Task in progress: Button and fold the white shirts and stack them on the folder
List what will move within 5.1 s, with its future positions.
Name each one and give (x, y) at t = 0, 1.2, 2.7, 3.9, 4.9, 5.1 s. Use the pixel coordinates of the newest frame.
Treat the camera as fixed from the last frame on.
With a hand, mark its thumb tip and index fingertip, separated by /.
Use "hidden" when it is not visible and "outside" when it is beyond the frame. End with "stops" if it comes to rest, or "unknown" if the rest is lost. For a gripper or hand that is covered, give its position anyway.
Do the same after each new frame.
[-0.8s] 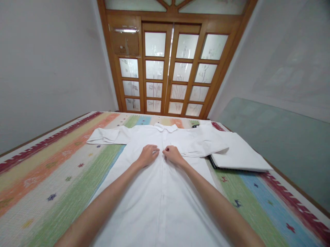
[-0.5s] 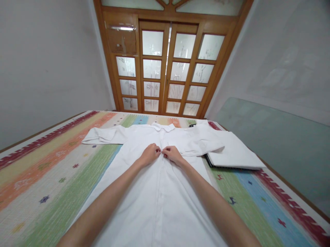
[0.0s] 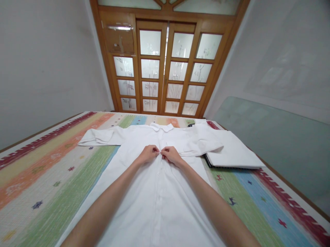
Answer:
left hand: (158, 153)/(159, 153) (158, 152)/(158, 154) (155, 153)/(158, 152) (120, 158)/(114, 150) (107, 191)/(103, 185) (98, 208)/(98, 193)
right hand: (162, 153)/(161, 155) (161, 153)/(160, 154) (160, 154)/(159, 154) (212, 193)/(215, 191) (234, 234)/(239, 229) outside/(240, 234)

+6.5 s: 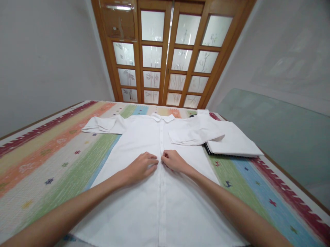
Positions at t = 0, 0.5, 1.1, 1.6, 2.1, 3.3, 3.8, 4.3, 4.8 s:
left hand: (157, 167)/(160, 165) (160, 161)/(160, 164) (162, 160)/(157, 164) (162, 159)/(157, 164) (163, 159)/(161, 162) (161, 160)/(159, 165) (159, 159)/(159, 161) (158, 160)/(158, 160) (157, 179)/(160, 179)
right hand: (163, 158)/(162, 162) (164, 160)/(164, 162) (164, 159)/(164, 161) (162, 159)/(164, 162) (163, 160)/(164, 163) (161, 161)/(163, 164) (163, 162)/(163, 165) (163, 161)/(162, 161) (164, 174)/(161, 176)

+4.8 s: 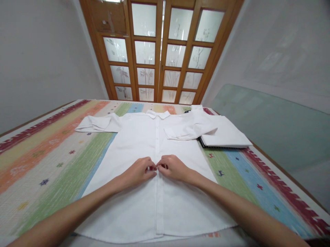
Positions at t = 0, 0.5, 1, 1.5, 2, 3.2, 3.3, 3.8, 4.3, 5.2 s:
left hand: (154, 173)/(157, 173) (154, 179)/(158, 181) (158, 178)/(155, 182) (159, 177)/(158, 181) (159, 180)/(157, 186) (155, 175)/(154, 176) (153, 171)/(154, 171) (148, 157)/(148, 144) (147, 166)/(150, 146) (148, 126)/(138, 121)
right hand: (160, 168)/(158, 170) (159, 181)/(161, 181) (165, 180)/(159, 180) (162, 178)/(160, 180) (165, 177)/(158, 180) (162, 177)/(160, 178) (160, 180)/(159, 181) (157, 188)/(160, 189) (184, 144)/(181, 143) (158, 128)/(157, 129)

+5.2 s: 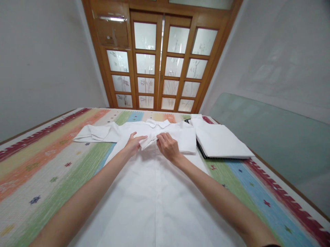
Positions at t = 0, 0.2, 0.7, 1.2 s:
left hand: (148, 137)/(138, 131) (141, 134)/(133, 127) (123, 133)/(119, 132) (120, 134)/(115, 131)
right hand: (158, 139)/(157, 140) (159, 144)/(157, 142) (176, 141)/(174, 141) (184, 136)/(180, 137)

